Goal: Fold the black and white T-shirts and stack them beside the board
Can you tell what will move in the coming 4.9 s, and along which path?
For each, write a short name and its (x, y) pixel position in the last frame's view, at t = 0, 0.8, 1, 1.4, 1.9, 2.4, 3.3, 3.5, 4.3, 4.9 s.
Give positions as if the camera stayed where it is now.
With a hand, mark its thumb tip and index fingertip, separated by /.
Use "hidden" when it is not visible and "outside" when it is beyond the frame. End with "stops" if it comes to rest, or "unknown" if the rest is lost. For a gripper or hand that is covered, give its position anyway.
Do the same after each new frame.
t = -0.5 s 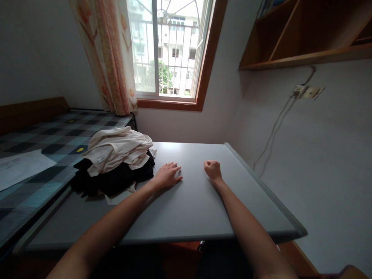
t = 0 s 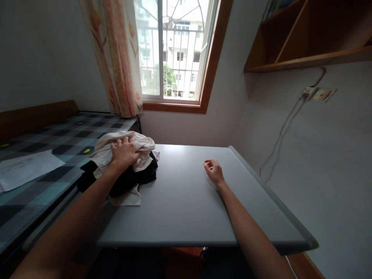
white T-shirt: (124, 149) (190, 164) (190, 166) (188, 166) (189, 167) (188, 179) (196, 177) (200, 176) (206, 182) (189, 152)
left hand: (142, 150)/(135, 141) (186, 160)/(193, 148) (187, 174)/(190, 162) (176, 165)/(177, 162) (174, 169)/(175, 166) (170, 164)/(172, 161) (167, 170)/(165, 157) (166, 171)/(167, 161) (173, 178)/(172, 172) (161, 125)/(162, 125)
right hand: (205, 164)/(205, 163) (223, 163)/(218, 163) (216, 161)/(213, 160) (213, 163)/(210, 157) (210, 163)/(208, 159) (205, 162)/(205, 171) (236, 152)/(237, 152) (252, 158)/(252, 159) (224, 168)/(222, 164) (234, 135)/(235, 135)

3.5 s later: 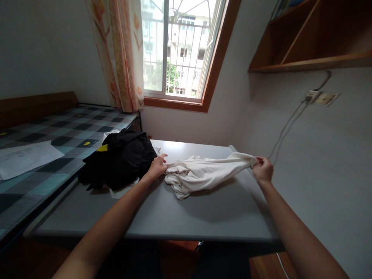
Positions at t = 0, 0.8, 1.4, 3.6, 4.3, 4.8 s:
white T-shirt: (201, 174) (206, 179) (191, 149) (216, 204) (202, 199) (206, 196)
left hand: (166, 167)/(168, 157) (174, 174)/(172, 168) (164, 121)/(165, 121) (169, 137)/(168, 132) (186, 160)/(182, 152) (178, 152)/(177, 151)
right hand: (253, 158)/(253, 159) (224, 166)/(222, 162) (236, 134)/(238, 134) unknown

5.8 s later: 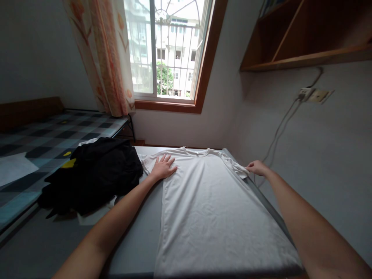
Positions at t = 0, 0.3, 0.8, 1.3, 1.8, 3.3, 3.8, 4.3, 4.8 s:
white T-shirt: (212, 209) (212, 209) (211, 207) (201, 204) (196, 195) (209, 216) (210, 222) (206, 217) (208, 219)
left hand: (177, 168)/(175, 159) (177, 168)/(175, 159) (177, 167)/(175, 159) (177, 168)/(175, 159) (176, 164)/(169, 157) (187, 180)/(181, 167) (184, 180)/(179, 167) (178, 167)/(175, 158) (181, 185)/(182, 172)
right hand: (242, 167)/(247, 169) (253, 154)/(253, 155) (239, 161)/(241, 166) (201, 161)/(206, 156) (199, 155)/(204, 151) unknown

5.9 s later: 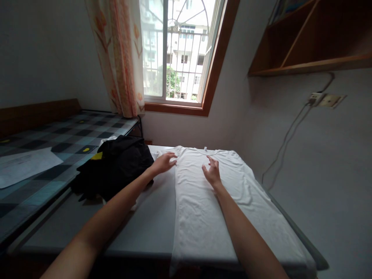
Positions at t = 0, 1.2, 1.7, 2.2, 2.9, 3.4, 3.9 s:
black T-shirt with LIFE print: (117, 161) (163, 188) (189, 180) (212, 172) (191, 163) (200, 164) (193, 164)
left hand: (175, 161)/(177, 159) (195, 178)/(201, 168) (191, 174)/(192, 151) (187, 176)/(195, 174) (171, 148)/(172, 142) (178, 175)/(181, 166) (167, 146)/(170, 141)
right hand: (204, 165)/(207, 156) (184, 174)/(184, 166) unknown

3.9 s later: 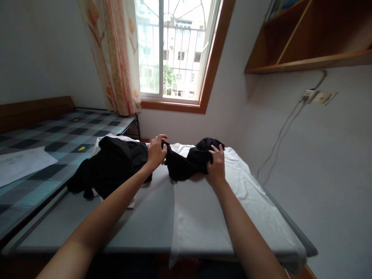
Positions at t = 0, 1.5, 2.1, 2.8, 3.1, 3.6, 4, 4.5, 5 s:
black T-shirt with LIFE print: (191, 161) (192, 164) (193, 161) (204, 146) (216, 129) (209, 178) (210, 180) (215, 178) (226, 179)
left hand: (165, 143)/(168, 139) (179, 164)/(182, 160) (180, 163)/(183, 161) (183, 150)/(184, 147) (173, 139)/(174, 134) (189, 162)/(191, 161) (192, 162)/(193, 159) (186, 184)/(188, 165) (183, 177)/(183, 162)
right hand: (209, 158)/(208, 151) (216, 159)/(225, 151) (210, 157)/(218, 151) unknown

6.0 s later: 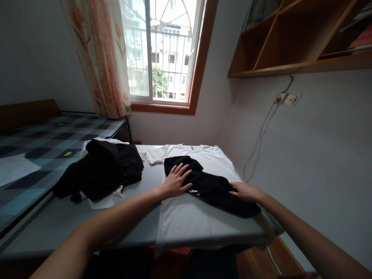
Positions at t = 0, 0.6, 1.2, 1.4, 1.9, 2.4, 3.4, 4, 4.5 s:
black T-shirt with LIFE print: (209, 187) (212, 190) (214, 137) (221, 124) (192, 180) (196, 179) (195, 133) (222, 163) (203, 196)
left hand: (191, 185)/(192, 171) (186, 181)/(192, 169) (171, 124)/(169, 122) (173, 121)/(171, 110) (153, 170)/(155, 168) (156, 175)/(158, 169) (160, 128)/(164, 119) (167, 114)/(171, 104) (165, 160)/(166, 157)
right hand: (228, 193)/(226, 189) (251, 204)/(239, 197) (264, 104)/(262, 106) (277, 80)/(266, 81) (214, 170)/(212, 168) (222, 182)/(219, 175) (228, 128)/(230, 124) (287, 100)/(285, 97) (226, 160)/(227, 158)

